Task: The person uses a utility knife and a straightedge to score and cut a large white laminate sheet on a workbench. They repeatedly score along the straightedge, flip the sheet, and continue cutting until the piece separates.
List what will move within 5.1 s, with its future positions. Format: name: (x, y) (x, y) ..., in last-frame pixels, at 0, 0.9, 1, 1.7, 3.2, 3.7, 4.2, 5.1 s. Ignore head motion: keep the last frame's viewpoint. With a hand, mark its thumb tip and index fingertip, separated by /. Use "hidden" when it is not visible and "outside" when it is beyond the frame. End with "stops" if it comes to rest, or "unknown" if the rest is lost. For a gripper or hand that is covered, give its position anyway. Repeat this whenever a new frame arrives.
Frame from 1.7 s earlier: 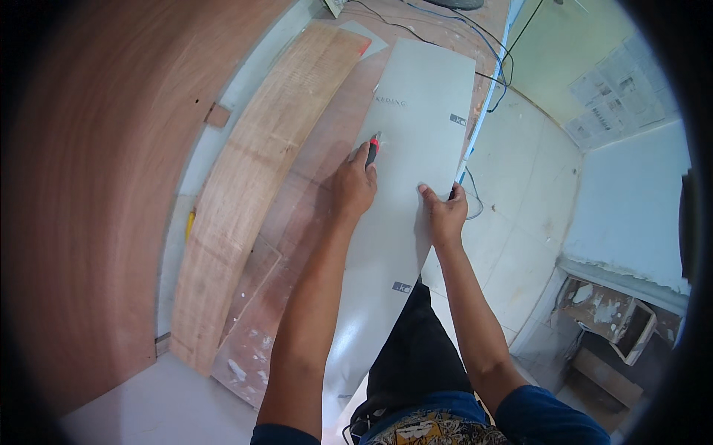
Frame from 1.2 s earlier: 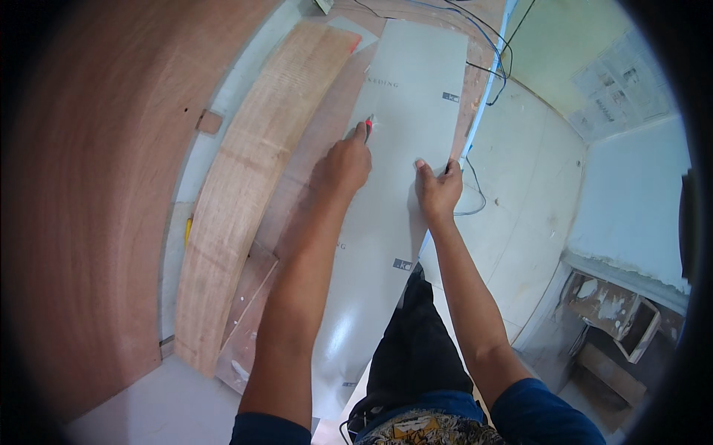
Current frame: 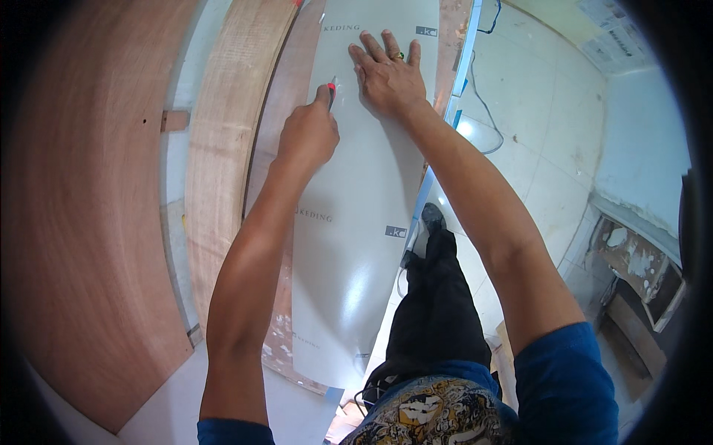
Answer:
red and black utility knife: (331, 96) (316, 120) (317, 118) (321, 148) (322, 188) (318, 225) (326, 219) (301, 209)
long white laminate sheet: (365, 150) (358, 157) (358, 157) (358, 157) (358, 157) (358, 157) (367, 150) (354, 136)
left hand: (326, 121)/(321, 95) (312, 141)/(314, 131) (314, 139)/(315, 130) (315, 165)/(312, 139) (319, 211)/(310, 182) (312, 248)/(305, 215) (322, 249)/(312, 218) (300, 230)/(292, 201)
right hand: (361, 67)/(353, 45) (361, 135)/(356, 105) (361, 142)/(358, 110) unknown

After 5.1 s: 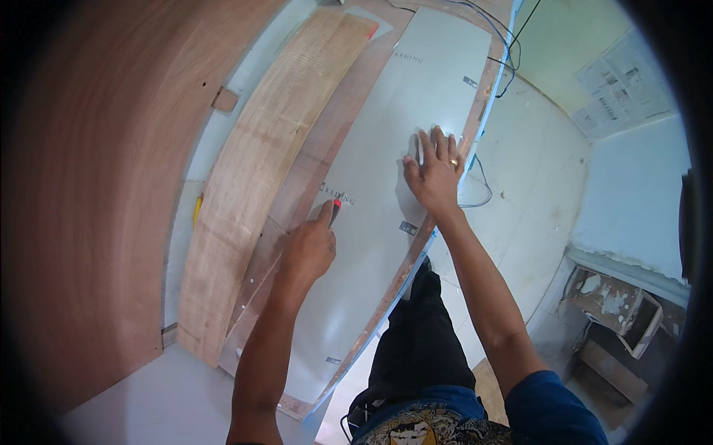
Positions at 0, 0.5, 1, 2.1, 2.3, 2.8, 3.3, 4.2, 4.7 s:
red and black utility knife: (334, 212) (354, 163) (384, 106) (359, 152) (353, 147) (365, 127) (363, 129) (361, 124) (369, 138)
left hand: (330, 232)/(326, 204) (350, 179)/(346, 152) (382, 119)/(377, 97) (352, 165)/(351, 144) (350, 160)/(349, 144) (361, 140)/(359, 120) (359, 143)/(357, 129) (358, 133)/(362, 119) (363, 154)/(360, 136)
right hand: (412, 159)/(426, 134) (402, 160)/(417, 137) (401, 162)/(416, 138) (397, 154)/(413, 132) (397, 153)/(412, 130) (402, 155)/(417, 136) stops

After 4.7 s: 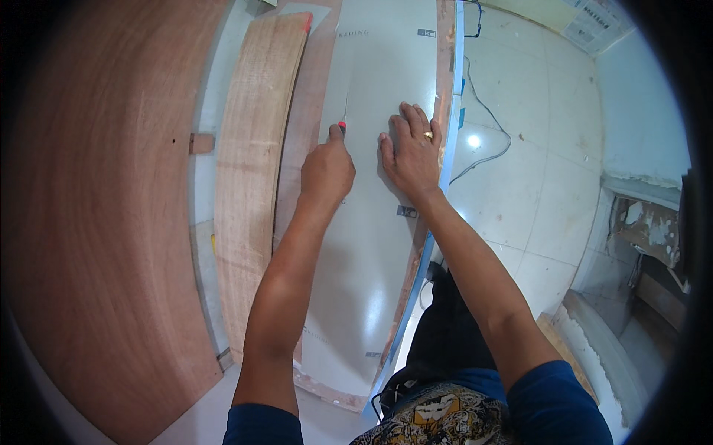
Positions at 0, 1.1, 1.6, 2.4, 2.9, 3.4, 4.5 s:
red and black utility knife: (342, 131) (331, 163) (328, 184) (334, 186) (327, 220) (316, 232) (339, 239)
left hand: (340, 150)/(333, 132) (330, 172)/(325, 160) (326, 205)/(320, 189) (331, 204)/(323, 183) (322, 241)/(317, 218) (326, 236)/(306, 219) (346, 253)/(328, 233)
right hand: (384, 137)/(394, 116) (369, 141)/(366, 115) (367, 142)/(365, 117) (363, 171)/(366, 141) (364, 167)/(368, 137) (408, 178)/(437, 149) (369, 141)/(317, 123)

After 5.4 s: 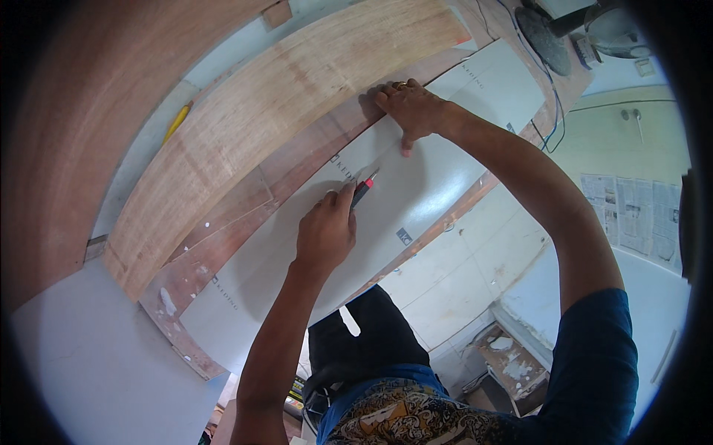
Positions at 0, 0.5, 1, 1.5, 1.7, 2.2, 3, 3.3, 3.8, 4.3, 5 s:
red and black utility knife: (360, 194) (378, 168) (389, 152) (405, 137) (396, 143) (374, 158) (371, 161) (342, 185) (349, 180) (307, 214) (302, 219)
left hand: (351, 216)/(351, 185) (368, 189)/(367, 161) (384, 171)/(383, 145) (399, 154)/(393, 139) (394, 146)/(397, 128) (353, 169)/(372, 148) (359, 170)/(373, 148) (331, 198)/(343, 173) (337, 189)/(351, 168) (293, 224)/(310, 197) (289, 238)/(299, 208)
right hand: (414, 153)/(377, 98) (406, 140)/(390, 118) (398, 114)/(402, 108) (393, 105)/(396, 103) (389, 102)/(392, 104) (389, 103)/(387, 101) (387, 108)/(393, 96) (386, 109)/(393, 99) (381, 165)/(385, 143) (375, 164)/(383, 140) (369, 183)/(349, 133)

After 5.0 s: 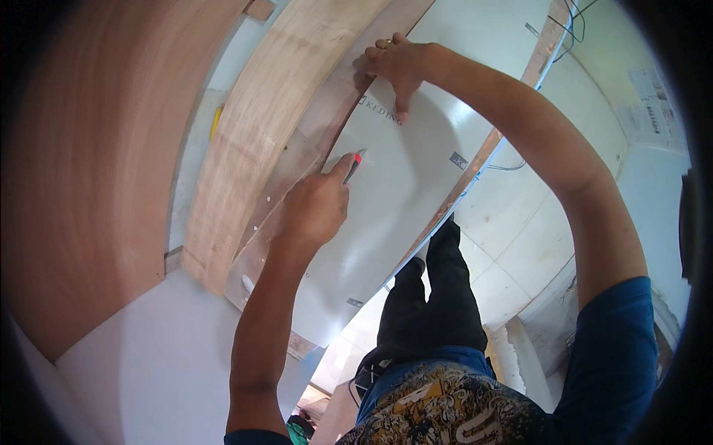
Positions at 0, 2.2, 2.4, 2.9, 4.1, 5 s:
red and black utility knife: (352, 168) (381, 123) (352, 163) (344, 175) (364, 132) (376, 128)
left hand: (343, 189)/(346, 159) (368, 144)/(369, 124) (339, 177)/(343, 155) (340, 206)/(335, 178) (361, 149)/(360, 122) (367, 149)/(364, 126)
right hand: (411, 117)/(375, 79) (372, 83)/(376, 78) (370, 86)/(376, 80) stops

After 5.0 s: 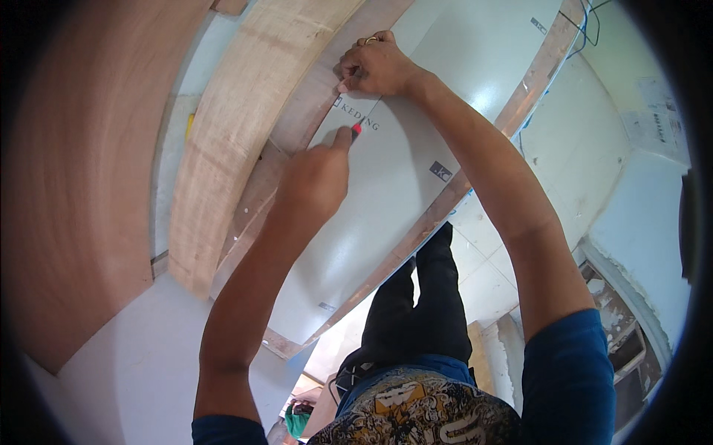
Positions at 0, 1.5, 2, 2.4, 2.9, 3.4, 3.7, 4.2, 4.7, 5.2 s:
red and black utility knife: (354, 133) (338, 165) (285, 210) (302, 202) (310, 192) (309, 211) (298, 229) (292, 272) (312, 286) (336, 298)
long white laminate sheet: (429, 98) (430, 106) (430, 106) (433, 94) (422, 106) (421, 114) (418, 114) (424, 105) stops
left hand: (344, 157)/(342, 131) (324, 189)/(328, 160) (279, 225)/(281, 196) (309, 210)/(308, 192) (312, 205)/(306, 181) (311, 228)/(300, 201) (302, 244)/(289, 220) (297, 282)/(284, 263) (322, 295)/(304, 278) (345, 306)/(325, 291)
right hand: (346, 89)/(347, 82) (367, 132)/(365, 102) (410, 153)/(427, 122) (404, 216)/(445, 200) (390, 176)/(399, 152) (376, 163)/(320, 107) (381, 160)/(323, 106) (382, 153)/(322, 109) (378, 155)/(325, 121) (373, 149)/(329, 122)

